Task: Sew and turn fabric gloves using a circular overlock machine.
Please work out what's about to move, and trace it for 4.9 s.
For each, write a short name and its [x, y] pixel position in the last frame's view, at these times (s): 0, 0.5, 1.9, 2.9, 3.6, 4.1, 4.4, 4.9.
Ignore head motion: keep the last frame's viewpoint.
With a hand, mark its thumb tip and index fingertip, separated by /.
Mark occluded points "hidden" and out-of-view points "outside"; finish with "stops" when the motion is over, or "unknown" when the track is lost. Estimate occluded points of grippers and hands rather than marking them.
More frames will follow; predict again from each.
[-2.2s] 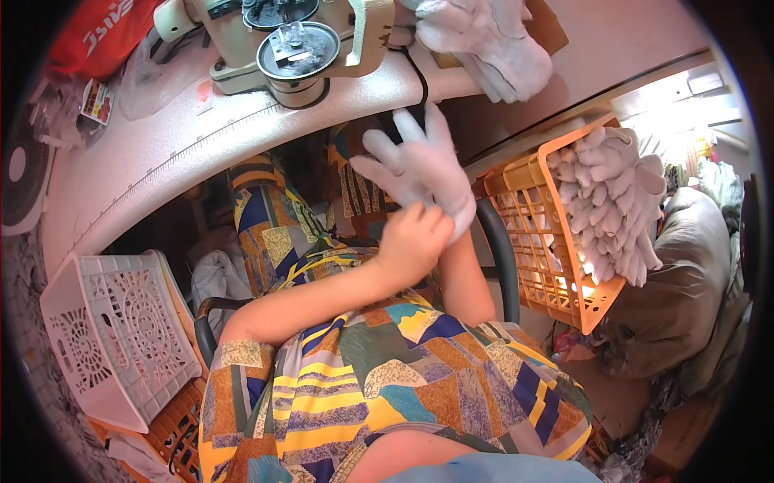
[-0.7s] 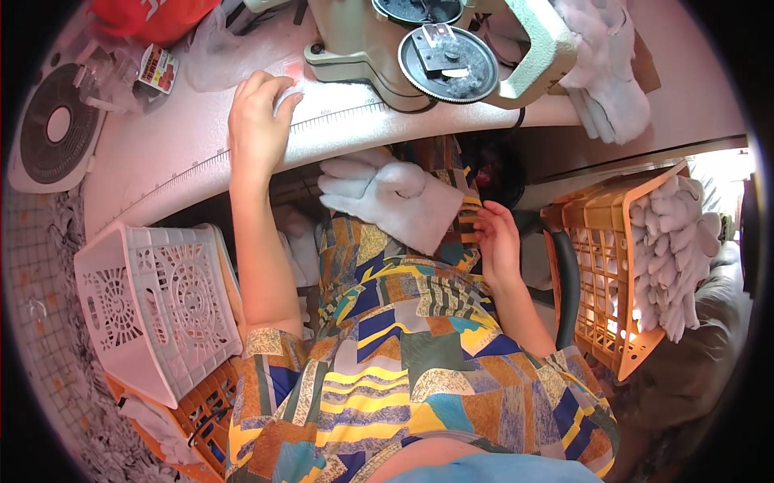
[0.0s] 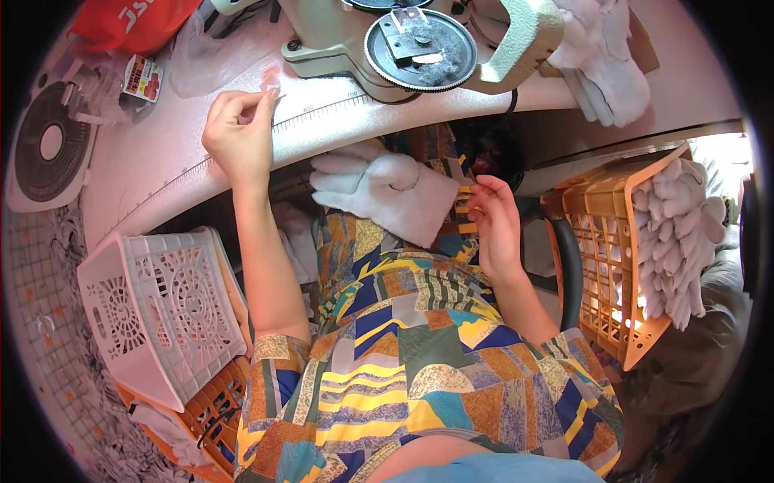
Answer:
white fleece glove: [389, 190] [389, 190] [415, 177] [410, 168] [387, 142] [422, 135] [480, 97] [449, 166]
small white fabric label: [271, 89] [417, 204] [428, 219] [428, 211] [355, 87] [367, 81] hidden hidden
left hand: [266, 92]/[260, 99] [412, 199]/[405, 210] [397, 171]/[393, 176] [411, 182]/[400, 185] [324, 55]/[320, 66] [346, 51]/[337, 61] [361, 44]/[364, 53] [319, 79]/[320, 63]
right hand: [483, 194]/[480, 178] [448, 203]/[431, 193] [419, 214]/[419, 200] [419, 194]/[426, 184] [438, 52]/[431, 44] [465, 27]/[452, 13] [492, 13]/[480, 5] [430, 100]/[419, 59]

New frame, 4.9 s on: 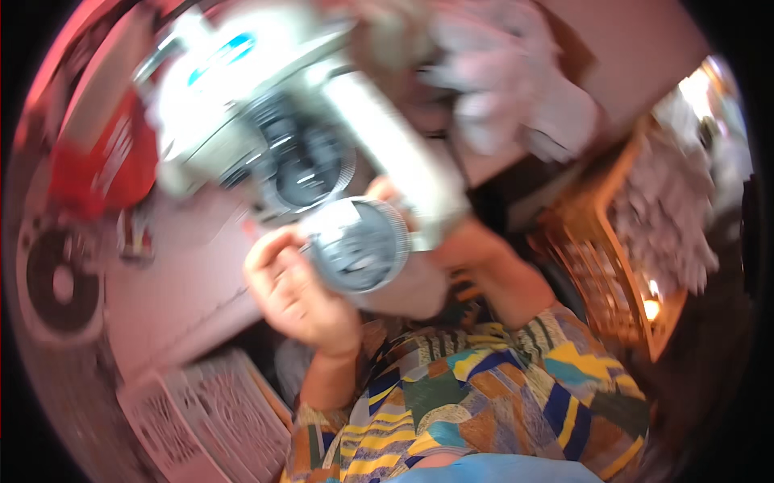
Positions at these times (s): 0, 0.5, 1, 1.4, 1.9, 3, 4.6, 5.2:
white fleece glove: [411, 287] [402, 317] [731, 241] [671, 178] stops
white fleece glove with black lining: [508, 78] [508, 78] [508, 78] [508, 78] [508, 78] [541, 216] [401, 300] [435, 307]
left hand: [282, 256]/[278, 237] [300, 288]/[290, 264] [329, 283]/[320, 267] [353, 281]/[351, 273] [355, 291]/[356, 287] [489, 350]/[463, 282] [360, 302]/[317, 292] [430, 333]/[426, 324]
right hand: [376, 239]/[355, 200] [402, 312]/[402, 310] unknown

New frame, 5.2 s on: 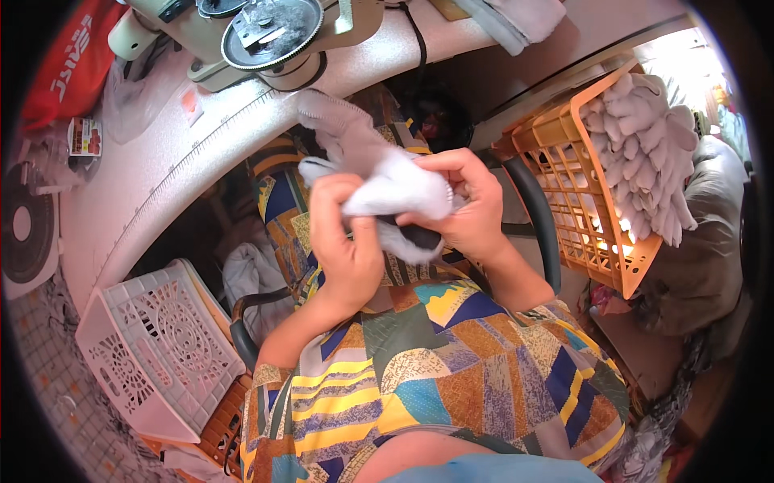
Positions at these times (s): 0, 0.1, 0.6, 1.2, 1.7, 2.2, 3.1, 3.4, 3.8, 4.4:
white fleece glove with black lining: [381, 181] [374, 174] [412, 146] [441, 126] [455, 146] [433, 200] [430, 173] [389, 162] [401, 177] [417, 174]
left hand: [372, 208]/[368, 194] [375, 215]/[372, 194] [437, 211]/[406, 183] [433, 173]/[406, 161] [434, 189]/[430, 166] [369, 164]/[408, 155] [426, 213]/[419, 207] [369, 156]/[359, 135] [365, 163]/[374, 137] [401, 199]/[397, 174]
right hand: [405, 214]/[415, 163] [418, 199]/[416, 154] [418, 163]/[442, 161] [472, 123]/[499, 105] [491, 117]/[512, 92] [491, 161]/[453, 131] [419, 121]/[447, 84] [403, 181]/[410, 115] [454, 210]/[387, 110] [422, 148]/[423, 107]

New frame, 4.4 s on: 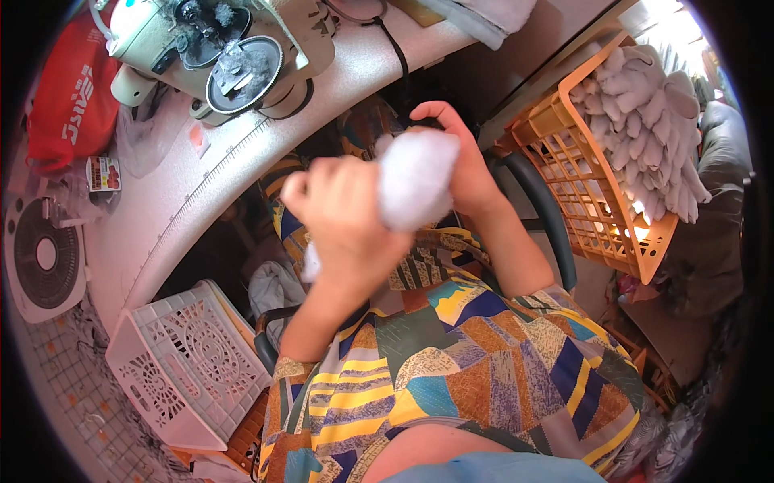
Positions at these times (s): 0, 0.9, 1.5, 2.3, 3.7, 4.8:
white fleece glove with black lining: [411, 181] [402, 181] [416, 181] [393, 195] [384, 132] [377, 87]
left hand: [397, 207]/[388, 184] [373, 195]/[379, 164] [400, 206]/[391, 193] [360, 193]/[355, 164] [382, 151]/[369, 152] [389, 107]/[378, 110]
right hand: [412, 156]/[410, 116] [390, 166]/[397, 138] [402, 152]/[409, 116] [385, 183]/[376, 138] [360, 116]/[367, 75] [368, 99]/[359, 61]

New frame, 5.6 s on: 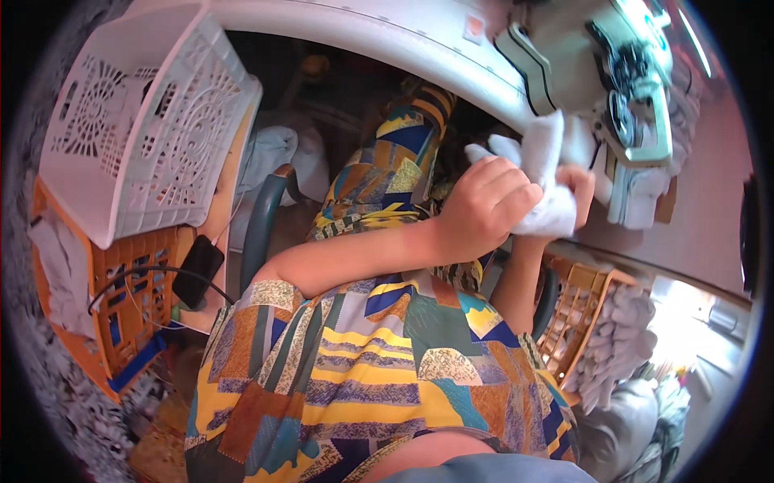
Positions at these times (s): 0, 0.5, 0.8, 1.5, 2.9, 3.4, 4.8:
white fleece glove with black lining: [544, 187] [509, 218] [501, 206] [488, 215] [514, 193] [522, 203] [538, 165]
small white fabric label: hidden hidden hidden hidden hidden [480, 16] [533, 196]
left hand: [520, 205]/[534, 189] [488, 200]/[502, 190] [500, 204]/[505, 179] [476, 192]/[493, 179] [480, 206]/[503, 194] [500, 195]/[517, 180] [524, 183]/[519, 186]
right hand: [535, 168]/[549, 175] [512, 232]/[525, 164] [533, 217]/[549, 141] [511, 221]/[535, 151] [519, 180]/[547, 161] [497, 249]/[516, 237] [515, 212]/[541, 199]

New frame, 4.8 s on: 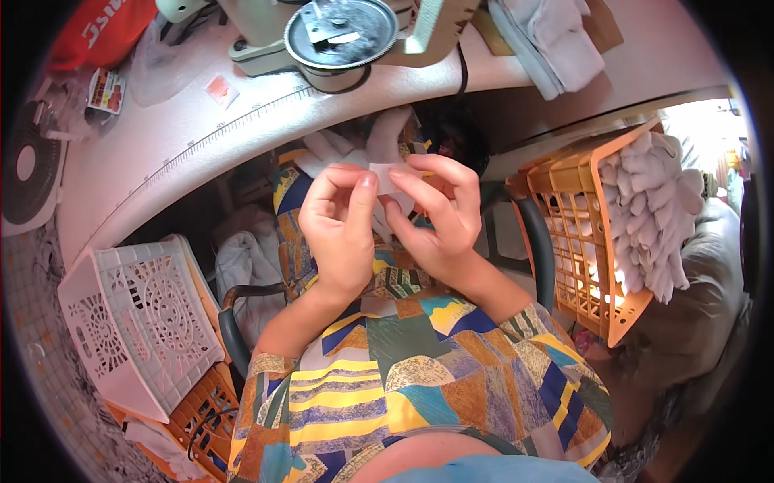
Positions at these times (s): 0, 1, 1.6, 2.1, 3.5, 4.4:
white fleece glove with black lining: [369, 147] [381, 162] [388, 195] [385, 198] [362, 129] [458, 76]
small white fabric label: [389, 180] [403, 149] [379, 173] [378, 179] hidden hidden
left hand: [368, 177]/[366, 185] [358, 164]/[355, 149] [356, 141]/[356, 152] [372, 153]/[371, 150] [317, 45]/[292, 42] [305, 37]/[314, 37]
right hand: [398, 200]/[397, 178] [406, 155]/[411, 143] [392, 159]/[398, 142] [391, 164]/[400, 149] [435, 13]/outside outside

